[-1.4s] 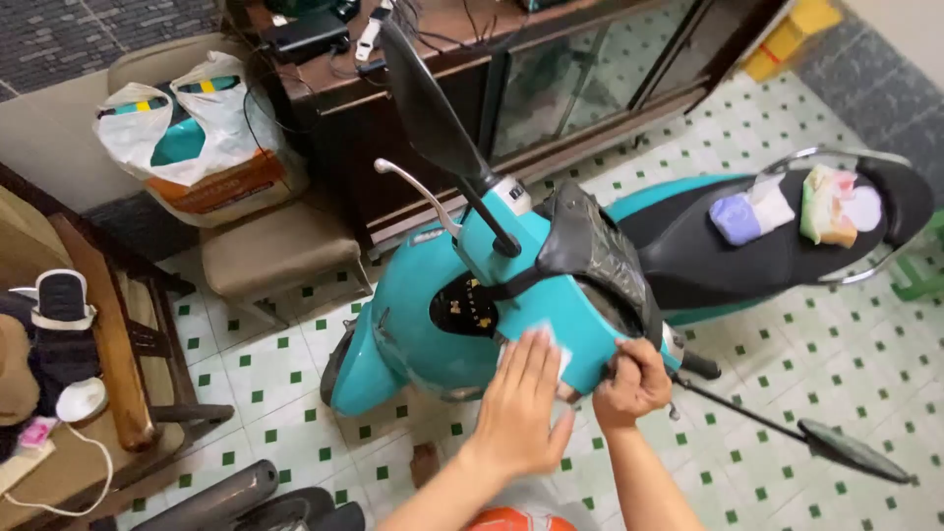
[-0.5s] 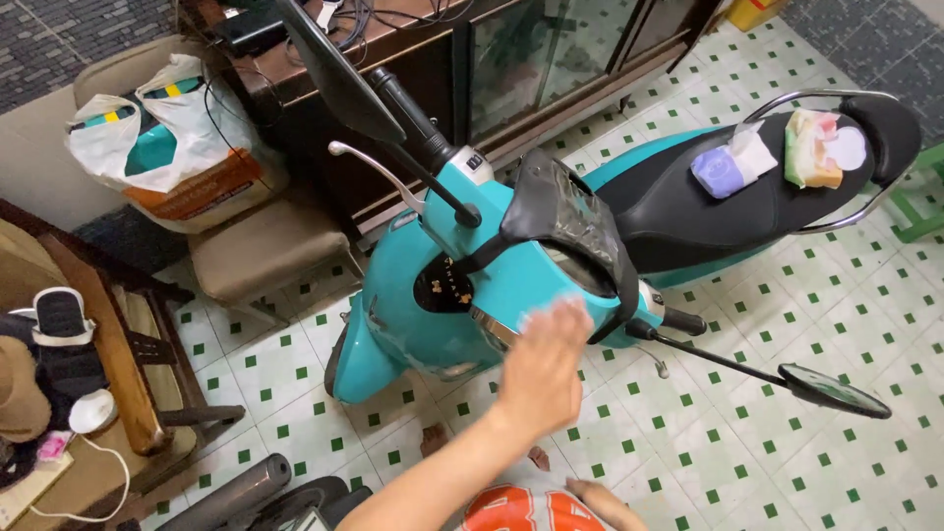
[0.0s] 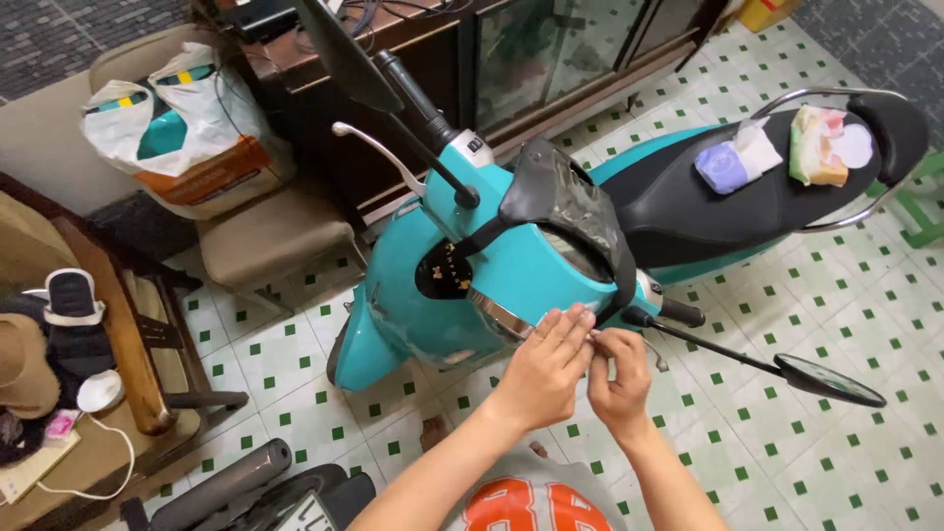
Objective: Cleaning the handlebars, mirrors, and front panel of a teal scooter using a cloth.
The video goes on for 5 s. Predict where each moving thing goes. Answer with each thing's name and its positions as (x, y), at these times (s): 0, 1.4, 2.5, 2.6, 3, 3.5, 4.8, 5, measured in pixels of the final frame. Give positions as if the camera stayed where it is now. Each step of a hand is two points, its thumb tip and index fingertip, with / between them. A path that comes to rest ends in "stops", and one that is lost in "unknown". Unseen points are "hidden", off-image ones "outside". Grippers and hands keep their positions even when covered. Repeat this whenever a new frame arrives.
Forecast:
white cleaning wipe: (590, 335) (588, 289) hidden hidden (567, 315) (511, 239) (586, 249) (615, 307)
left hand: (570, 367)/(594, 339) (465, 365)/(484, 375) (438, 376)/(455, 381) (436, 376)/(453, 381) (465, 368)/(483, 372) (472, 368)/(490, 374) (483, 339)/(500, 347) (500, 349)/(516, 356)
right hand: (602, 344)/(595, 334) (582, 307)/(579, 313) (479, 279)/(479, 292) (456, 293)/(464, 298) (568, 325)/(556, 335) (513, 230)/(517, 244) (579, 254)/(578, 251) (616, 309)/(614, 316)

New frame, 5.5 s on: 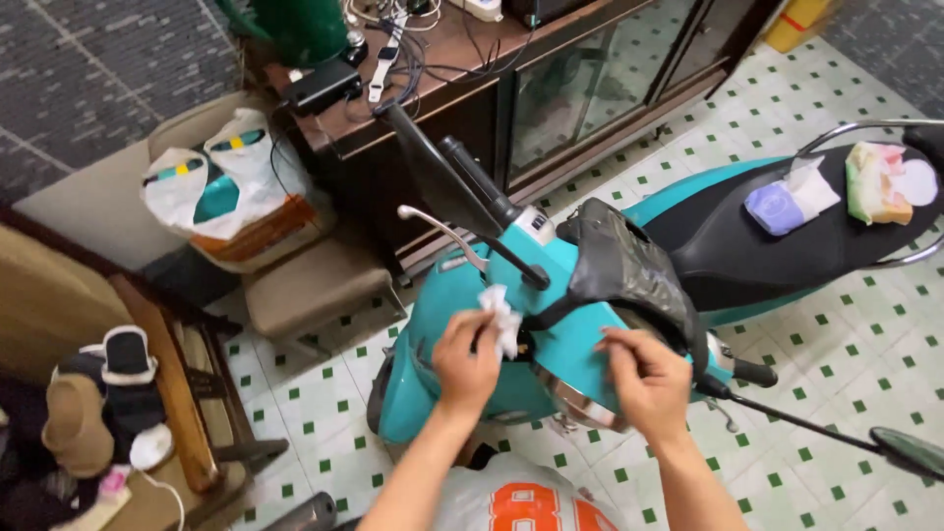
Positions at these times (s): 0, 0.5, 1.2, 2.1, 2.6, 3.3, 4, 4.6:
white cleaning wipe: (501, 317) (493, 285) (510, 313) (539, 292) (534, 308) (549, 244) (506, 295) (471, 268)
left hand: (492, 321)/(492, 316) (494, 287)/(506, 287) (513, 306)/(517, 306) (602, 336)/(585, 289) (564, 364)/(548, 315) (498, 286)/(540, 253) (536, 348)/(510, 298) (487, 287)/(477, 256)
right hand: (619, 343)/(603, 336) (633, 340)/(623, 339) (637, 345)/(630, 342) (650, 354)/(642, 351) (654, 360)/(646, 357) (651, 357)/(643, 354) (658, 357)/(649, 353) (665, 357)/(657, 351)

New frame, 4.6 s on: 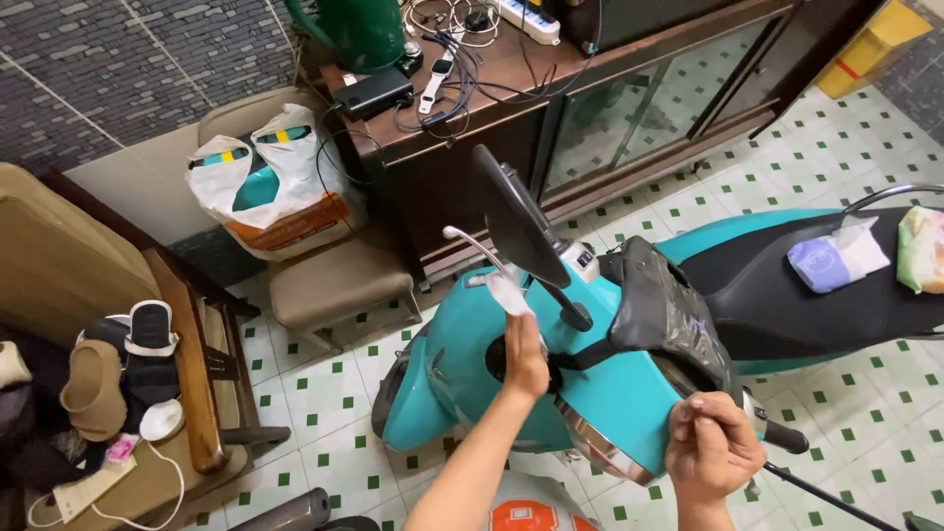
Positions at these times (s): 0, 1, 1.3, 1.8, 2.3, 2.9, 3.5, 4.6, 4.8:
white cleaning wipe: (509, 294) (496, 264) (504, 282) (514, 299) (411, 254) (493, 275) (513, 286) (515, 298) (509, 292)
left hand: (524, 315)/(516, 282) (534, 304)/(513, 263) (530, 339)/(521, 292) (519, 292)/(506, 285) (382, 241)/(376, 237) (480, 264)/(485, 260) (495, 274)/(506, 272) (513, 300)/(521, 298) (493, 280)/(504, 278)

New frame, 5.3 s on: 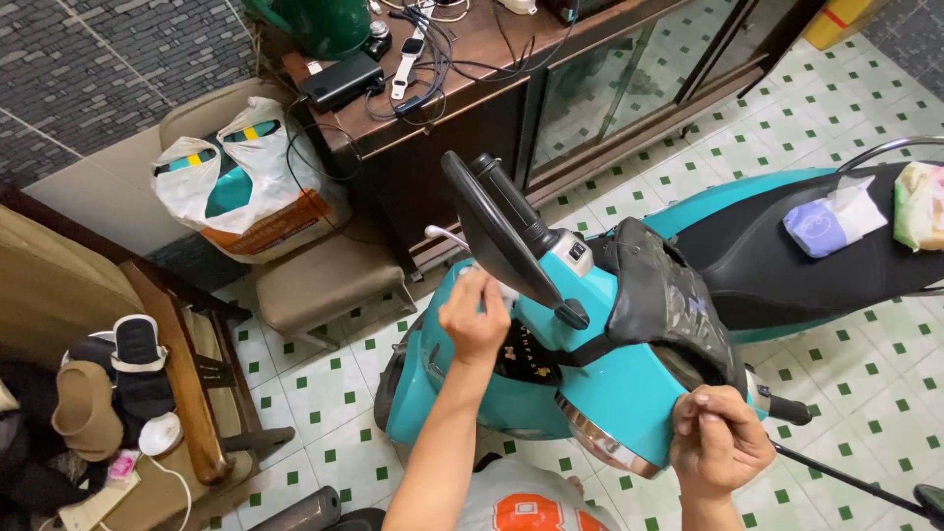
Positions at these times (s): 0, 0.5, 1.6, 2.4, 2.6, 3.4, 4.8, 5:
white cleaning wipe: (503, 291) (507, 300) (513, 303) (508, 282) (466, 243) (485, 267) (543, 231) (538, 194)
left hand: (484, 279)/(492, 276) (504, 300)/(512, 298) (503, 288)/(505, 282) (513, 277)/(511, 269) (459, 245)/(457, 237) (480, 291)/(509, 280) (527, 267)/(543, 250) (514, 206)/(526, 199)

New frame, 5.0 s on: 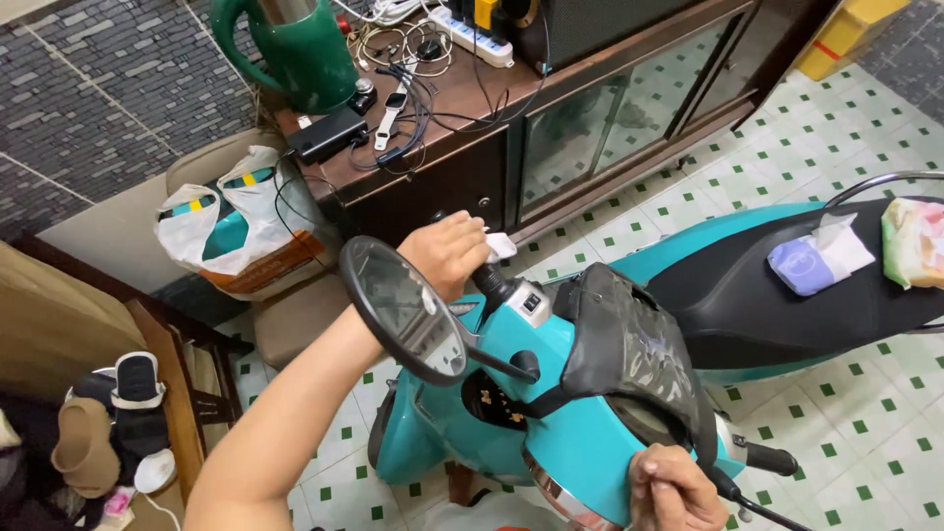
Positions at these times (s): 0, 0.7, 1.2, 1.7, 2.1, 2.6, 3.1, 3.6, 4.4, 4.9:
white cleaning wipe: (499, 246) (524, 280) (535, 319) (546, 316) (552, 339) (496, 396) (508, 321) (463, 351) (494, 403) (548, 411)
left hand: (476, 258)/(487, 251) (506, 309)/(522, 294) (501, 353)/(528, 330) (606, 282)/(580, 308) (549, 328)/(548, 352) (518, 453)/(493, 399) (519, 381)/(506, 330) (505, 407)/(476, 361) (508, 437)/(535, 420) (591, 501)/(558, 418)
right hand: (659, 474)/(648, 462) (653, 474)/(643, 468) (654, 474)/(646, 472) (652, 476)/(642, 472) (650, 478)/(637, 475) (657, 476)/(643, 470) (658, 475)/(647, 470) (659, 472)/(648, 465) (673, 466)/(663, 458) (682, 465)/(673, 456)

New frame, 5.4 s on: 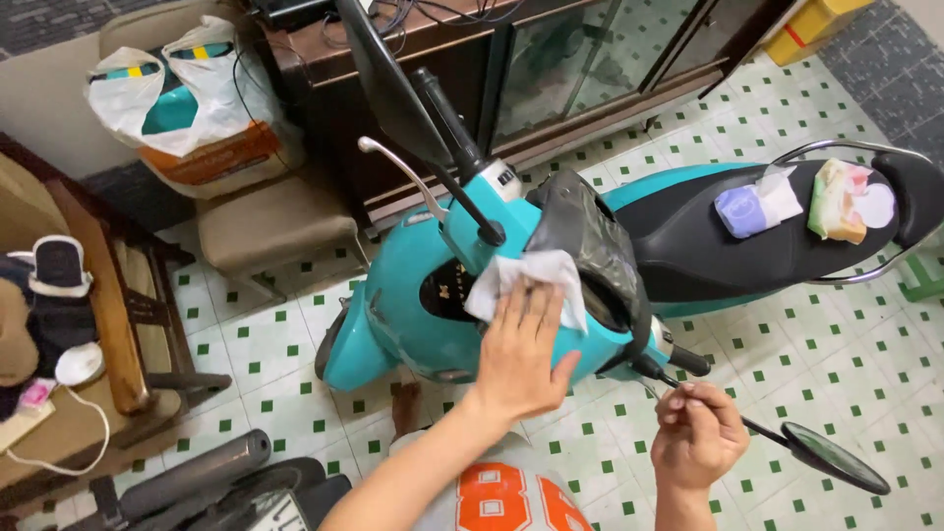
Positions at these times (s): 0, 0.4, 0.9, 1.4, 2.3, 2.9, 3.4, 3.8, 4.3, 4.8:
white cleaning wipe: (531, 285) (603, 365) (510, 375) (552, 420) (495, 353) (543, 392) (538, 388) (536, 385) (503, 299) (612, 362)
left hand: (578, 354)/(560, 287) (585, 423)/(592, 390) (554, 411)/(549, 385) (606, 458)/(570, 402) (537, 382)/(499, 358) (613, 428)/(563, 366) (457, 316)/(477, 315) (497, 366)/(535, 354) (576, 333)/(517, 295) (581, 363)/(619, 351)
right hand: (690, 401)/(687, 395) (694, 441)/(686, 437) outside (653, 465)/(639, 465) (574, 360)/(558, 351) (602, 334)/(590, 327) (641, 313)/(617, 296) (659, 333)/(637, 318) (664, 470)/(642, 470) (648, 466)/(624, 462)

